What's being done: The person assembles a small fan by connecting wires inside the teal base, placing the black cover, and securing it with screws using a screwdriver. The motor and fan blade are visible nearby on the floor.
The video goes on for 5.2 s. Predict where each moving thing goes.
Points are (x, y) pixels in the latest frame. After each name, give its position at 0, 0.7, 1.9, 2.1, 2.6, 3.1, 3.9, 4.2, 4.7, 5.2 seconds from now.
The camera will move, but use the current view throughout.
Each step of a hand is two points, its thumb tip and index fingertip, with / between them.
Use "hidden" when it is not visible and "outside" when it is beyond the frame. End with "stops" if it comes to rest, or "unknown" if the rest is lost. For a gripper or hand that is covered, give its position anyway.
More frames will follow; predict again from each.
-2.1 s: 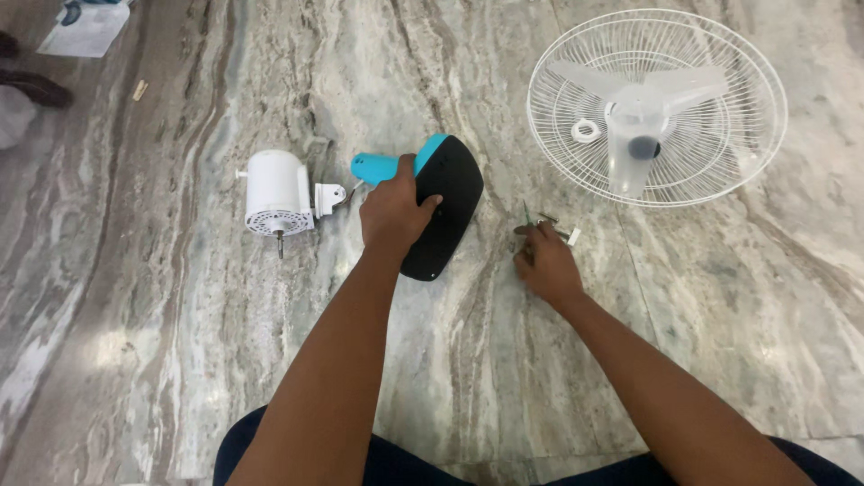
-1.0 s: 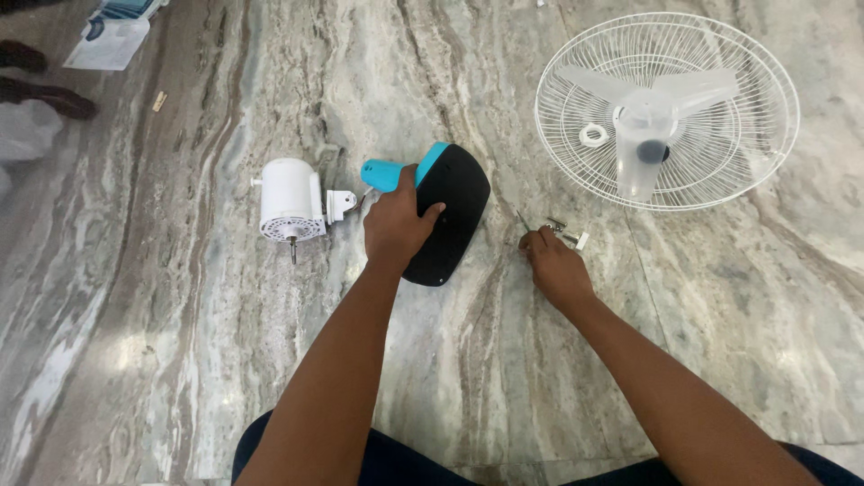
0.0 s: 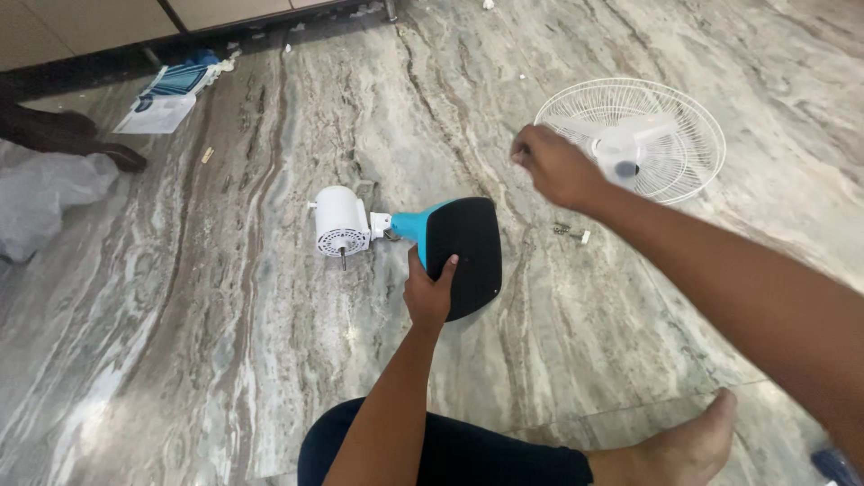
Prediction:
teal fan base with black cover: (458, 255) (443, 247) (453, 258) (451, 256) (450, 252) (449, 252) (445, 249) (448, 248) (438, 245) (442, 245)
green screwdriver: (551, 186) (409, 172) (375, 184) (374, 177) stops
small silver screw: hidden (409, 208) (381, 217) (380, 212) (377, 208) (376, 207) (376, 206) (373, 205) stops
left hand: (455, 257)/(426, 242) (394, 244)/(414, 239) (389, 250)/(421, 247) (389, 249)/(419, 239) (397, 247)/(425, 245) (394, 244)/(422, 245) (389, 242)/(419, 243) (393, 243)/(425, 247) (376, 242)/(413, 240) (381, 244)/(418, 239)
right hand: (515, 157)/(519, 154) (418, 212)/(420, 204) (391, 222)/(394, 213) (388, 219)/(393, 206) (385, 212)/(390, 204) (383, 210)/(390, 199) (382, 211)/(381, 203) (381, 210)/(381, 201) (381, 214)/(382, 201) (374, 214)/(378, 202)

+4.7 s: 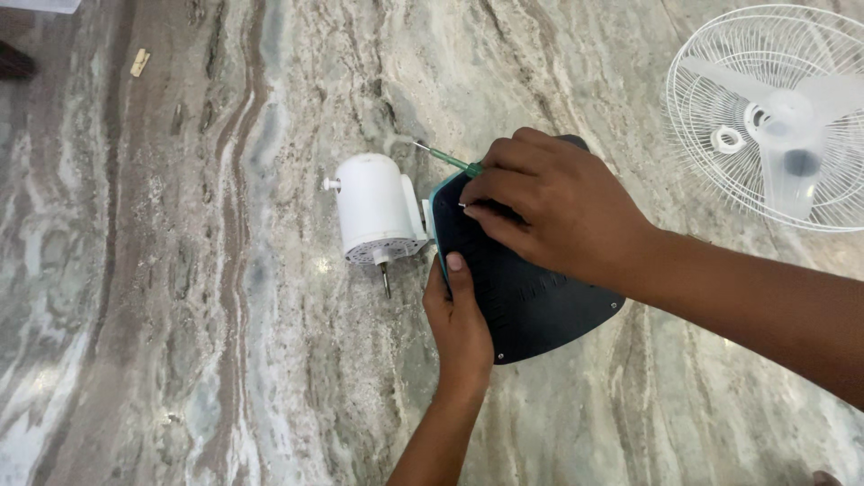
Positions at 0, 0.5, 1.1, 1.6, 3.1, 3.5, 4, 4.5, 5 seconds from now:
teal fan base with black cover: (524, 251) (528, 251) (529, 252) (504, 238) (518, 242) stops
green screwdriver: (466, 166) (457, 167) (457, 172) (489, 207) (497, 197) (477, 200) stops
small silver screw: (463, 205) (454, 207) (456, 204) (430, 193) (439, 195) (450, 194) stops
left hand: (452, 251)/(479, 243) (460, 253)/(484, 241) (463, 250)/(489, 244) (437, 241)/(456, 227) (448, 243)/(468, 230) (458, 242)/(473, 232) (458, 241)/(478, 232) (460, 240)/(482, 241) (459, 240)/(474, 230)
right hand: (473, 217)/(475, 200) (463, 217)/(467, 202) (466, 216)/(468, 200) (484, 229)/(489, 191) (487, 225)/(510, 190) (491, 221)/(496, 194) (511, 227)/(501, 193) (538, 226)/(513, 190) (530, 224)/(508, 186)

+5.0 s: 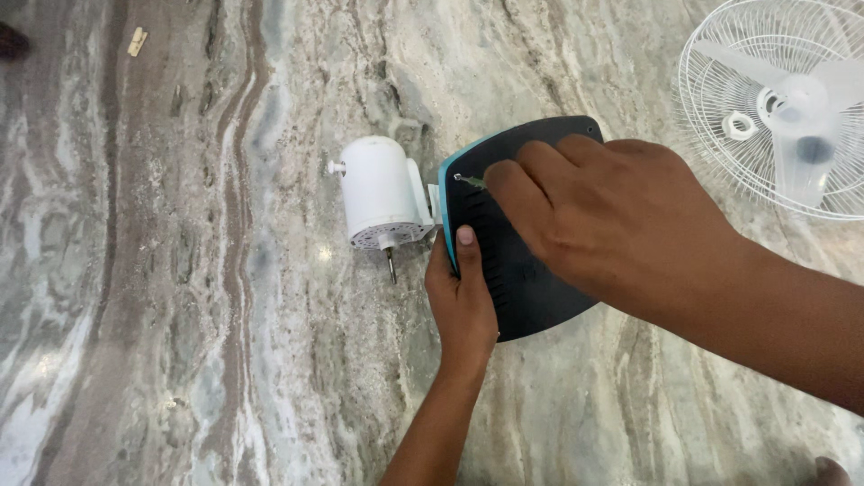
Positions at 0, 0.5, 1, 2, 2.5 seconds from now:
left hand: (464, 227)/(478, 216) (463, 227)/(477, 215) (466, 228)/(476, 216) (470, 227)/(490, 222) (475, 230)/(491, 230)
right hand: (538, 208)/(517, 169) (532, 207)/(528, 176) (522, 200)/(532, 179) (509, 202)/(555, 194) (538, 210)/(516, 178)

